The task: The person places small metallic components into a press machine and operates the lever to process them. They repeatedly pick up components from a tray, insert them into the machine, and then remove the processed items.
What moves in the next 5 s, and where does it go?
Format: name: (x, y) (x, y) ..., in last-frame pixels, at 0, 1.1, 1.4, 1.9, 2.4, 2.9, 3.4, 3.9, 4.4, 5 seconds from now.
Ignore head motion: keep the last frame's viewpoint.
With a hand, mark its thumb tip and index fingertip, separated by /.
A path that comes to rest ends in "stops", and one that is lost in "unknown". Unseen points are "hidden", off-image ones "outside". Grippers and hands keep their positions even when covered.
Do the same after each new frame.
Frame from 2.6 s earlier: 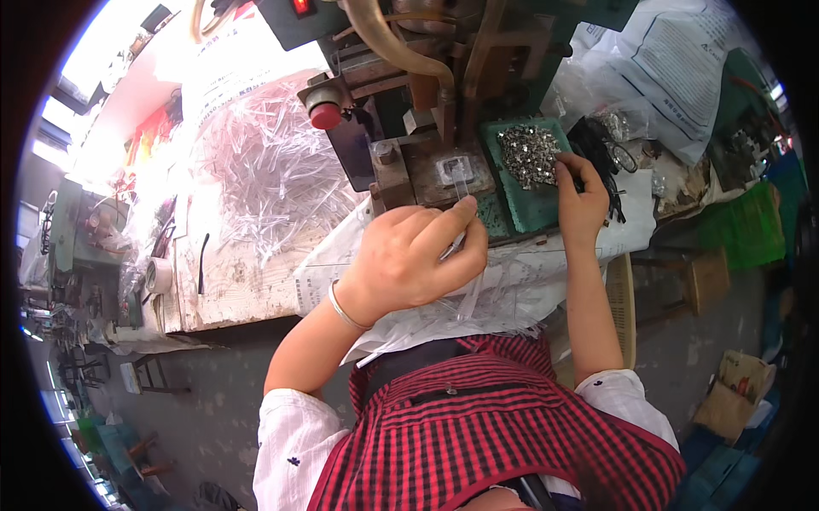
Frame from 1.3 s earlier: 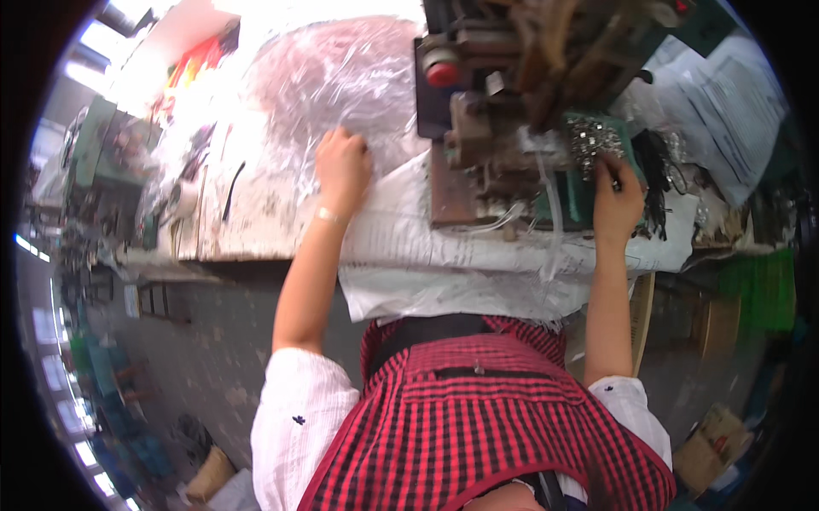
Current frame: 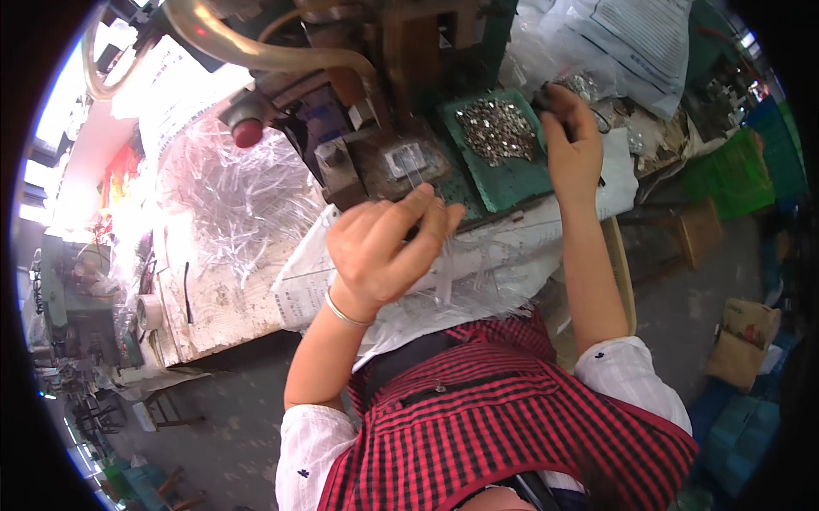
clear plastic strip: hidden hidden (238, 198) (249, 241) (444, 241) (440, 232) (438, 227) (438, 227) hidden hidden
clear plastic strip: hidden hidden hidden hidden hidden hidden hidden (243, 182) (242, 254) (444, 241)
small metal component: hidden (518, 147) (564, 174) (419, 131) hidden hidden hidden hidden hidden hidden
left hand: (446, 207)/(436, 208) (238, 232)/(241, 230) (252, 204)/(249, 196) (279, 215)/(274, 208) (452, 214)/(444, 209) (433, 255)/(432, 232) (267, 228)/(269, 223) (259, 181)/(252, 173) (289, 212)/(267, 212) (435, 198)/(431, 206)
right hand: (534, 116)/(542, 92) (522, 152)/(519, 143) (569, 190)/(566, 177) (418, 145)/(437, 101) (527, 124)/(530, 92) (506, 166)/(508, 160) (512, 142)/(506, 130) (530, 155)/(527, 144) (406, 148)/(424, 98) (542, 149)/(536, 126)

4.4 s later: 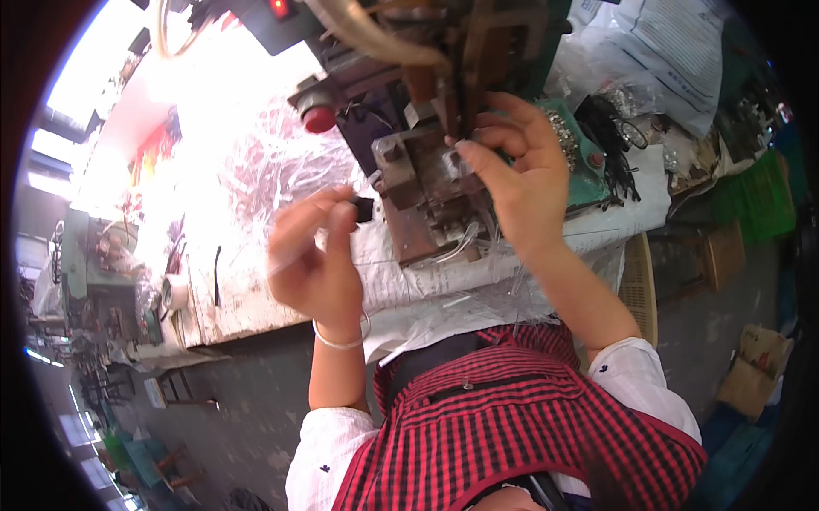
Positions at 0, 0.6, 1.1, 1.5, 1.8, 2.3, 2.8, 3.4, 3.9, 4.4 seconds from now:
clear plastic strip: (301, 243) (498, 245) (496, 237) (496, 237) (496, 237) (496, 237) hidden hidden hidden hidden
clear plastic strip: hidden hidden hidden hidden hidden (294, 204) (496, 251) (495, 237) stops
small metal component: hidden hidden hidden (566, 161) (591, 187) (473, 138) hidden hidden hidden hidden
left hand: (345, 204)/(323, 204) (486, 202)/(484, 210) (284, 279)/(275, 277) (316, 204)/(315, 208) (278, 184)/(273, 172) (300, 206)/(309, 205) (487, 215)/(488, 220) (374, 294)/(374, 285) (301, 203)/(299, 194) (318, 193)/(320, 195)
right hand: (463, 152)/(481, 104) (585, 161)/(581, 138) (568, 177)/(570, 169) (575, 169)/(571, 159) (594, 199)/(593, 187) (472, 153)/(489, 113) (556, 132)/(562, 96) (560, 174)/(562, 169) (589, 180)/(588, 170) (504, 138)/(504, 119)

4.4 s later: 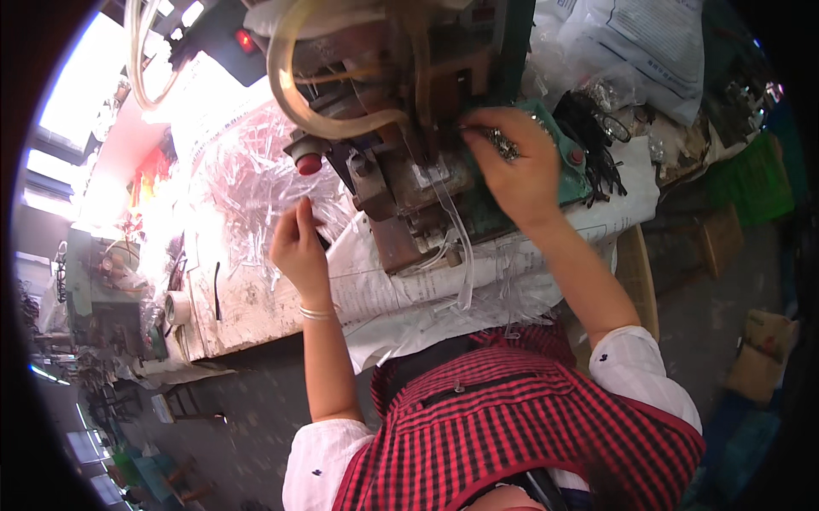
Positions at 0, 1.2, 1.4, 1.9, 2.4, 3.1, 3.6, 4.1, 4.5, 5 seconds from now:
clear plastic strip: hidden (479, 239) (461, 235) (461, 235) (461, 235) hidden hidden hidden hidden hidden
clear plastic strip: hidden hidden hidden hidden hidden hidden hidden hidden (283, 218) (347, 216)
small metal component: hidden hidden hidden hidden hidden hidden hidden hidden (584, 185) (443, 143)
left hand: (305, 208)/(308, 210) (468, 237)/(469, 220) (391, 290)/(384, 277) (287, 283)/(282, 292) (289, 221)/(286, 225) (471, 224)/(465, 223) (463, 230)/(458, 217) (237, 262)/(231, 263) (287, 238)/(284, 243) (303, 220)/(301, 216)
right hand: (473, 144)/(471, 125) (522, 178)/(527, 175) (522, 177)/(524, 170) (546, 166)/(544, 159) (491, 136)/(491, 120) (496, 149)/(492, 100) (526, 180)/(530, 174) (533, 156)/(532, 142) (583, 190)/(583, 179) (444, 161)/(452, 130)

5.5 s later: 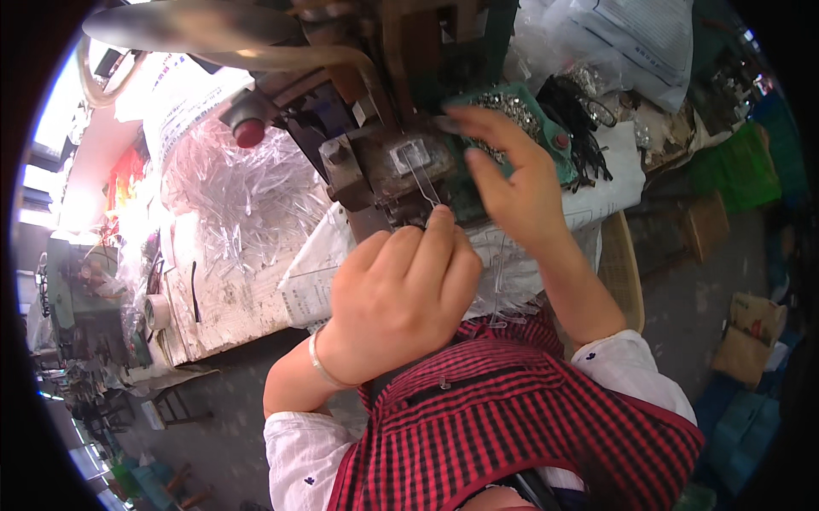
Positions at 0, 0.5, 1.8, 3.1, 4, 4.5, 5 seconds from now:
black smartphone: (307, 143) (307, 143) (307, 143) (307, 143) (312, 157) (330, 373) (397, 446)
clear plastic strip: (433, 202) (435, 196) (505, 190) hidden hidden hidden hidden
clear plastic strip: hidden hidden (220, 241) (449, 234) (450, 225) (450, 225) hidden
left hand: (444, 251)/(445, 242) (444, 238)/(447, 229) (254, 227)/(250, 233) (447, 219)/(439, 210) (341, 200)/(322, 181) (406, 399)/(384, 357) (442, 413)/(431, 391)
right hand: (477, 163)/(462, 118) (525, 160)/(523, 150) (556, 160)/(553, 147) (505, 159)/(513, 156) (542, 150)/(542, 139) (437, 130)/(435, 109) (430, 184)/(424, 97)

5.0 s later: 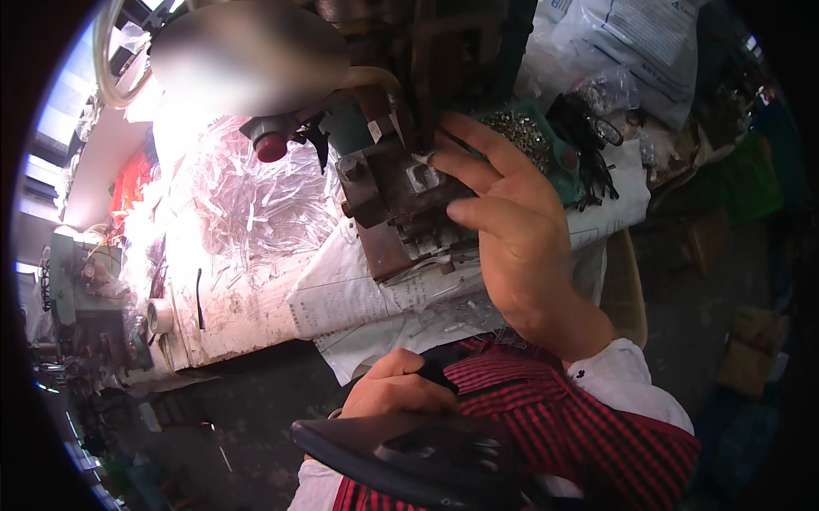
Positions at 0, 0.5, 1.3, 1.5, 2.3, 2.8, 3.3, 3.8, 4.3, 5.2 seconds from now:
black smartphone: (416, 460) (402, 455) (327, 159) (322, 168) stops
clear plastic strip: hidden hidden hidden hidden (255, 200) (320, 216) (454, 250) (462, 246) stops
small metal component: hidden hidden hidden (535, 165) (417, 155) (434, 148) hidden hidden hidden hidden
small metal component: hidden hidden hidden hidden hidden hidden hidden hidden (536, 177) (521, 146)
left hand: (454, 427)/(444, 405) (454, 411)/(433, 397) (362, 195)/(346, 171) (278, 189)/(265, 184) (262, 199)/(259, 191) (251, 188)/(262, 172) (459, 246)/(465, 227) (476, 246)/(477, 232) (439, 313)/(401, 252) (270, 281)/(268, 270)
right hand: (450, 202)/(442, 113) (554, 181)/(553, 158) (538, 168)/(538, 164) (542, 175)/(541, 164) (421, 167)/(447, 123) (434, 159)/(460, 113) (527, 141)/(527, 130) (560, 123)/(558, 114) (535, 187)/(541, 167) (523, 154)/(521, 143)

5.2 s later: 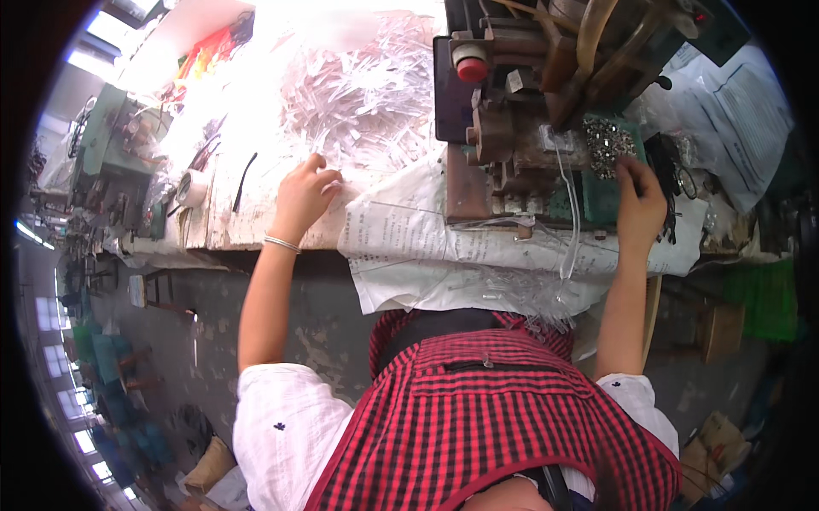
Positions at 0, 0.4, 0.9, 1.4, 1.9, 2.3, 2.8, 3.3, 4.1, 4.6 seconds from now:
clear plastic strip: hidden (351, 124) (529, 174) (576, 224) (572, 208) (572, 208) (572, 208) hidden hidden hidden
small metal component: (619, 161) (572, 121) hidden hidden hidden hidden hidden hidden hidden hidden
small metal component: hidden hidden hidden hidden hidden hidden (597, 160) (546, 117) hidden hidden
left hand: (332, 187)/(335, 175) (376, 128)/(377, 130) (520, 150)/(527, 140) (559, 183)/(570, 184) (443, 139)/(425, 118) (429, 126)/(403, 112) (386, 137)/(378, 135) (346, 145)/(342, 138) (564, 192)/(574, 186) (472, 173)/(478, 159)
right hand: (619, 169)/(620, 158) (571, 130)/(586, 110) (581, 163)/(592, 110) (635, 191)/(632, 178) (624, 193)/(627, 192) (624, 178)/(625, 167) (603, 170)/(605, 157) (556, 136)/(585, 99) (656, 167)/(660, 149) (615, 198)/(621, 194)

